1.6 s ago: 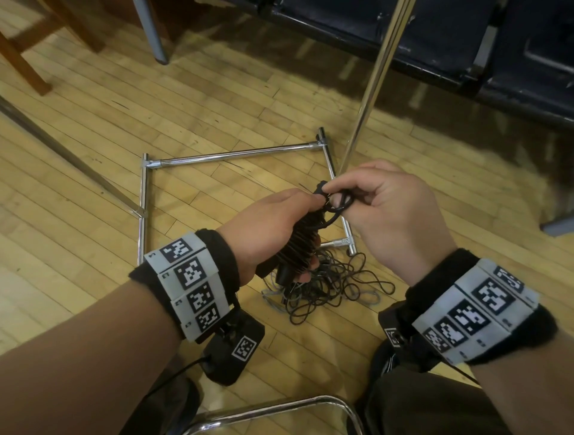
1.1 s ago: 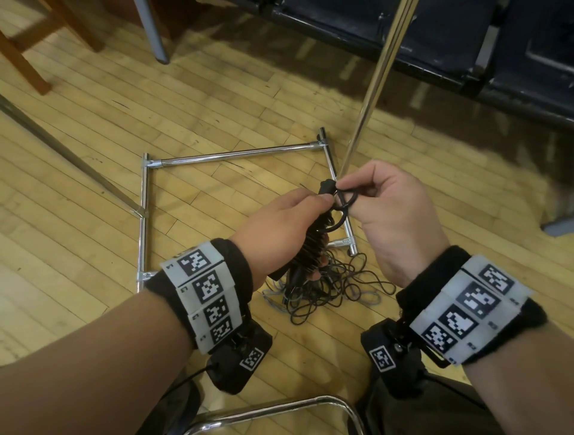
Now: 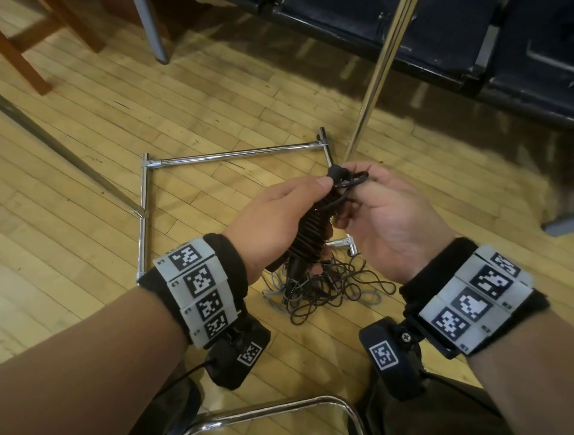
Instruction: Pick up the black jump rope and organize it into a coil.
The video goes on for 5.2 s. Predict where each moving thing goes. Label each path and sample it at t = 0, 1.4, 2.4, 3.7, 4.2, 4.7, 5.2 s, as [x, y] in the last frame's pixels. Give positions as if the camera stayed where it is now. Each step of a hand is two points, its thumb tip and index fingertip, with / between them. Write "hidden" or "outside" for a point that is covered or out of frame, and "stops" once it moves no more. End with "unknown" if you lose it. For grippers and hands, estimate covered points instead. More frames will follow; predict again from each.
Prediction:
black jump rope: [313, 228] [305, 209] [308, 224] [310, 239] [307, 242] [309, 252] [326, 238]
left hand: [326, 184]/[345, 198] [316, 158]/[336, 193] [320, 227]/[300, 225] [337, 202]/[344, 215] [339, 200]/[336, 229] [340, 206]/[331, 236] [347, 234]/[329, 249]
right hand: [345, 192]/[335, 171] [342, 179]/[327, 159] [349, 187]/[336, 179] [344, 182]/[336, 178] [344, 181]/[336, 176] [342, 177]/[339, 189] [341, 179]/[343, 208]

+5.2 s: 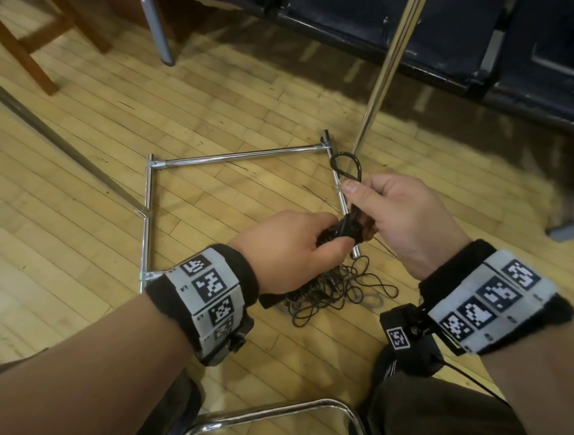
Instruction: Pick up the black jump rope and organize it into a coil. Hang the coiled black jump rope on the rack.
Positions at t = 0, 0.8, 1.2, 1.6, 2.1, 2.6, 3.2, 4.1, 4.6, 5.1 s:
brown jump rope with dark handles: [335, 287] [335, 287] [335, 287] [335, 287] [335, 287] [335, 287] [335, 287] [335, 287] [321, 277] [317, 281]
left hand: [352, 236]/[333, 251] [353, 218]/[359, 222] [378, 182]/[375, 175] unknown
right hand: [346, 182]/[348, 211] [352, 167]/[354, 168] [404, 80]/[384, 92] unknown

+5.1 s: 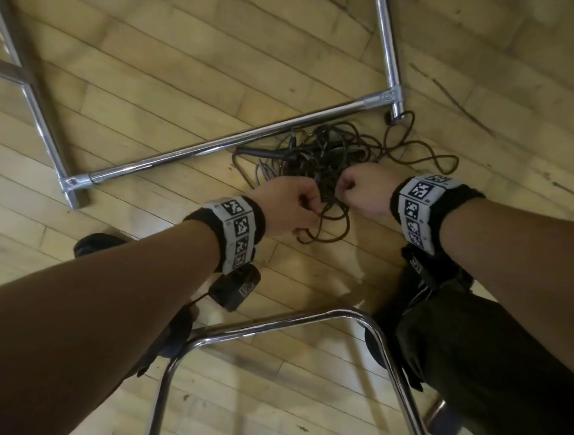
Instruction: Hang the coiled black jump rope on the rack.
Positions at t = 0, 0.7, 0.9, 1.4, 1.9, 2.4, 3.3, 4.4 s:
brown jump rope with dark handles: [330, 175] hidden hidden [327, 314] hidden hidden hidden hidden

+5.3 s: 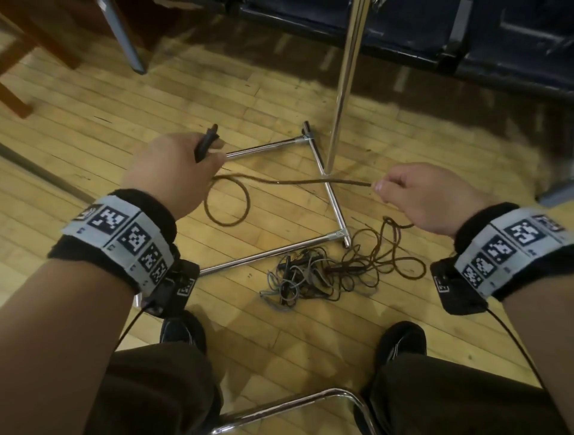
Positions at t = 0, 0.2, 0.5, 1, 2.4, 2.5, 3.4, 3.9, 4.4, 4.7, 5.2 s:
brown jump rope with dark handles: [305, 202] [305, 224] [313, 218] [309, 189] [306, 216] [302, 211] [311, 209] [309, 196] [323, 219] [303, 202] [292, 185]
left hand: [225, 147]/[225, 145] [283, 172]/[293, 156] [312, 175]/[303, 198] [242, 140]/[247, 144] [253, 147]/[256, 159] [247, 146]/[247, 161] [282, 146]/[273, 159] [250, 143]/[251, 157] [324, 177]/[319, 195] [291, 137]/[288, 157] [248, 136]/[250, 141]
right hand: [371, 183]/[378, 205] [333, 192]/[335, 210] [328, 185]/[324, 205] [370, 191]/[379, 214] [355, 204]/[364, 222] [364, 203]/[371, 222] [363, 196]/[363, 216] [361, 177]/[353, 195] [339, 180]/[326, 192] [360, 200]/[348, 207] [353, 199]/[355, 212]

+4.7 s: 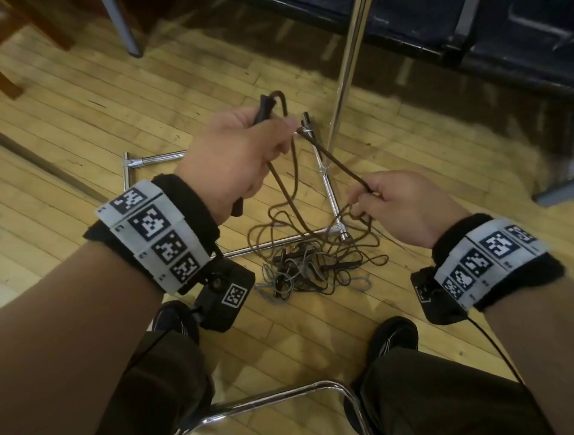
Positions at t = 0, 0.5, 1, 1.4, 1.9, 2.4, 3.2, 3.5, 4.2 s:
brown jump rope with dark handles: [300, 193] [289, 175] [308, 212] [313, 209] [304, 208] [290, 177] [302, 203] [283, 181] [302, 199]
left hand: [290, 124]/[286, 144] [244, 122]/[247, 128] [306, 159]/[313, 155] [318, 174]/[301, 184] [309, 169]/[294, 184] [239, 96]/[239, 119] [322, 174]/[317, 189] [255, 104]/[256, 123] [320, 166]/[325, 179]
right hand: [359, 193]/[346, 199] [351, 191]/[353, 206] [336, 195]/[328, 209] [328, 207]/[325, 212] [343, 206]/[323, 187] [348, 191]/[350, 215] [344, 177]/[341, 206] [358, 178]/[367, 212] [340, 186]/[343, 217]

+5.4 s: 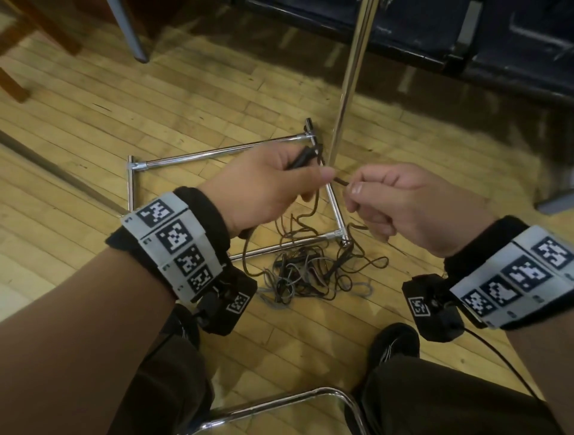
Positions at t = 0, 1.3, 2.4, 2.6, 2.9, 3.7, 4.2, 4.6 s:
brown jump rope with dark handles: [307, 208] [329, 222] [327, 221] [328, 220] [323, 220] [329, 212] [332, 199] [302, 165]
left hand: [329, 174]/[314, 191] [348, 199]/[335, 217] [329, 186]/[332, 196] [345, 200]/[344, 214] [353, 212]/[350, 207] [328, 221]/[334, 228] [338, 195]/[347, 199] [309, 129]/[303, 118]
right hand: [350, 187]/[352, 213] [351, 189]/[352, 217] [344, 176]/[335, 203] [366, 146]/[352, 169] [363, 148]/[357, 164] [332, 219]/[318, 219] [322, 222]/[314, 217] [317, 189]/[311, 201]

